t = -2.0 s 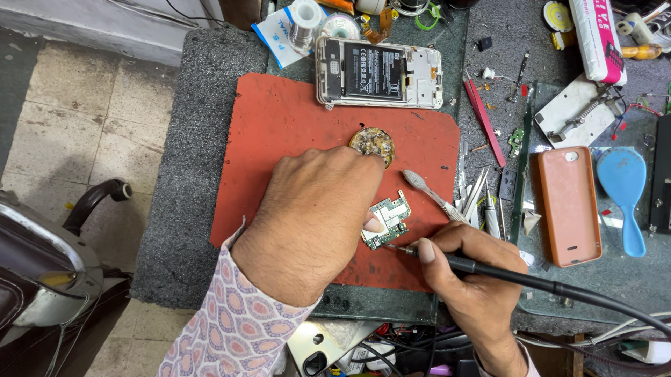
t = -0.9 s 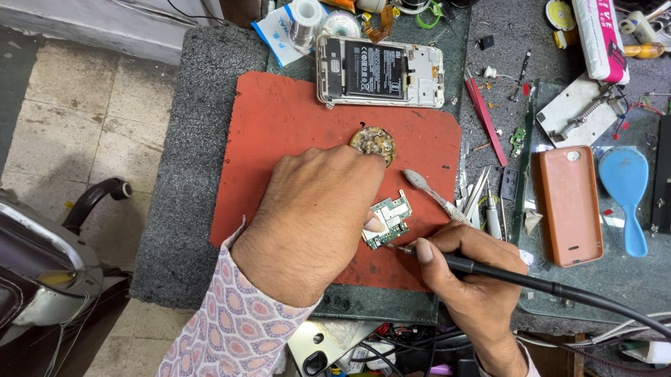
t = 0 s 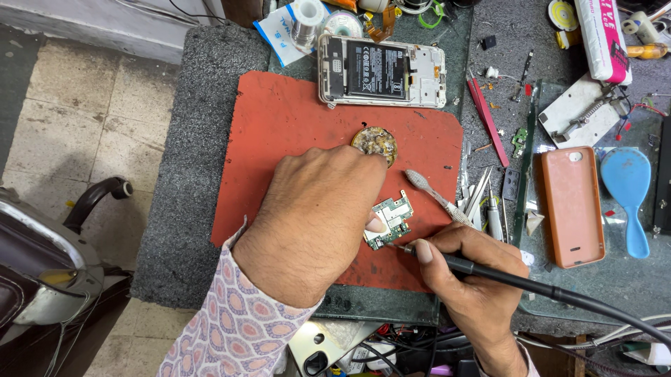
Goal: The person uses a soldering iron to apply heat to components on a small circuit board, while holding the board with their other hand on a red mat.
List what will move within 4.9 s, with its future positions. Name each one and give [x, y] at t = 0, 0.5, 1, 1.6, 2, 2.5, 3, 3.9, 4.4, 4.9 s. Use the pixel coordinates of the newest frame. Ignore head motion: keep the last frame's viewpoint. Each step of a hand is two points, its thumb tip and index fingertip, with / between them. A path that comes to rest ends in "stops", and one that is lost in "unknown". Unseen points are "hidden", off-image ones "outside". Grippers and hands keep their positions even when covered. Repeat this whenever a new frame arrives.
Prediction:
small green circuit board: [388, 221] [388, 221] [388, 221] [388, 221] [389, 221] [389, 222] [390, 222] [406, 214] [396, 236] [391, 242]
black corded soldering iron: [472, 267] [471, 268] [474, 269] [475, 270] [476, 272] [476, 273] [474, 272] [503, 253] [516, 258] [498, 261]
left hand: [374, 209]/[362, 185] [375, 208]/[361, 184] [377, 210]/[364, 184] [378, 209]/[364, 183] [377, 204]/[365, 181] [374, 198]/[366, 181] [378, 202]/[369, 181] [392, 231]/[386, 194] [408, 227]/[374, 181] [384, 281]/[403, 210]
right hand: [421, 246]/[431, 256] [420, 247]/[430, 254] [423, 246]/[432, 255] [421, 246]/[431, 258] [424, 248]/[432, 259] [424, 248]/[435, 260] [421, 247]/[432, 259] [466, 221]/[456, 226] [471, 222]/[464, 220] [458, 229]/[456, 248]

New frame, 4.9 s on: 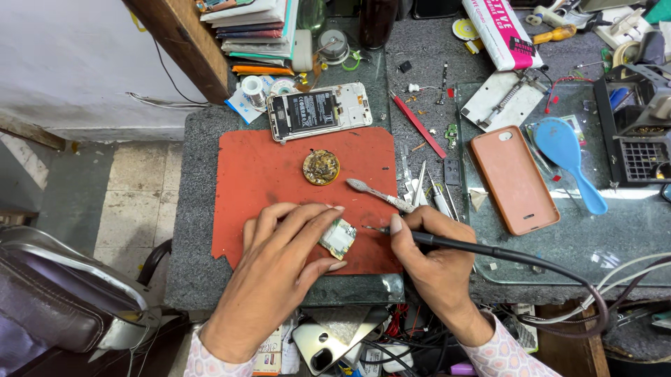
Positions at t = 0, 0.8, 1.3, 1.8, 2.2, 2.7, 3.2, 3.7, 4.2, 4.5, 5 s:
black corded soldering iron: [436, 241] [425, 254] [423, 255] stops
left hand: [336, 269]/[337, 210] [346, 262]/[330, 231] stops
right hand: [396, 220]/[402, 237] [379, 229]/[386, 236] [378, 231]/[385, 236] [376, 233]/[383, 234] [374, 233]/[382, 235] [375, 233]/[383, 236] [376, 232]/[383, 238] [374, 233]/[384, 239] [376, 233]/[386, 241] stops

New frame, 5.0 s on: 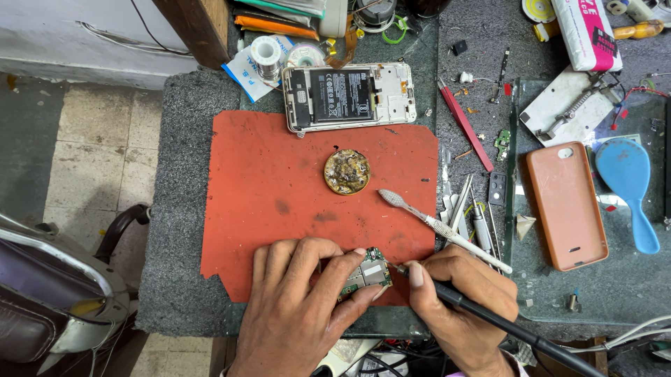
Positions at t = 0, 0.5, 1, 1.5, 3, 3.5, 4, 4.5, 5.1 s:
small green circuit board: [363, 273] [363, 274] [363, 274] [358, 287] [362, 266] stops
black corded soldering iron: [468, 304] [468, 303] [468, 303] [476, 301] [434, 340] stops
left hand: [375, 297]/[355, 259] [375, 297]/[356, 260] [375, 298]/[357, 258] [377, 290]/[359, 267] [367, 265]/[357, 250] [367, 265]/[357, 249] [365, 265]/[358, 249] [367, 267]/[360, 253] [369, 271]/[365, 256]
right hand: [414, 263]/[427, 278] [416, 263]/[426, 277] [415, 263]/[426, 277] [441, 261]/[444, 253] [397, 291]/[406, 277] stops

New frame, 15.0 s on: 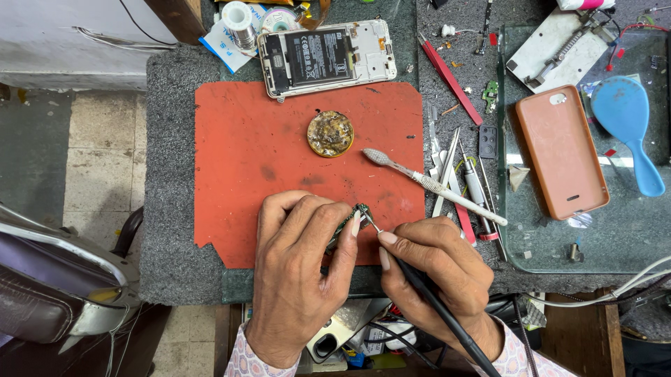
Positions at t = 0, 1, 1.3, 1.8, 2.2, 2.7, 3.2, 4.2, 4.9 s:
small green circuit board: [348, 224] [346, 223] [330, 234] [332, 223] [329, 225] [334, 227] stops
black corded soldering iron: [429, 294] [451, 275] [453, 275] [447, 289] [430, 294] [426, 295] stops
left hand: [352, 229]/[349, 212] [356, 230]/[339, 202] [338, 244]/[331, 229] [338, 244]/[338, 180] [343, 249]/[342, 187] [345, 253]/[345, 191] [343, 254]/[345, 193] [343, 255]/[348, 197] [344, 253]/[348, 197]
right hand: [383, 247]/[390, 234] [413, 235]/[418, 208] [415, 234]/[421, 209] [403, 257]/[405, 228] [386, 265]/[384, 243] [381, 263]/[379, 242] stops

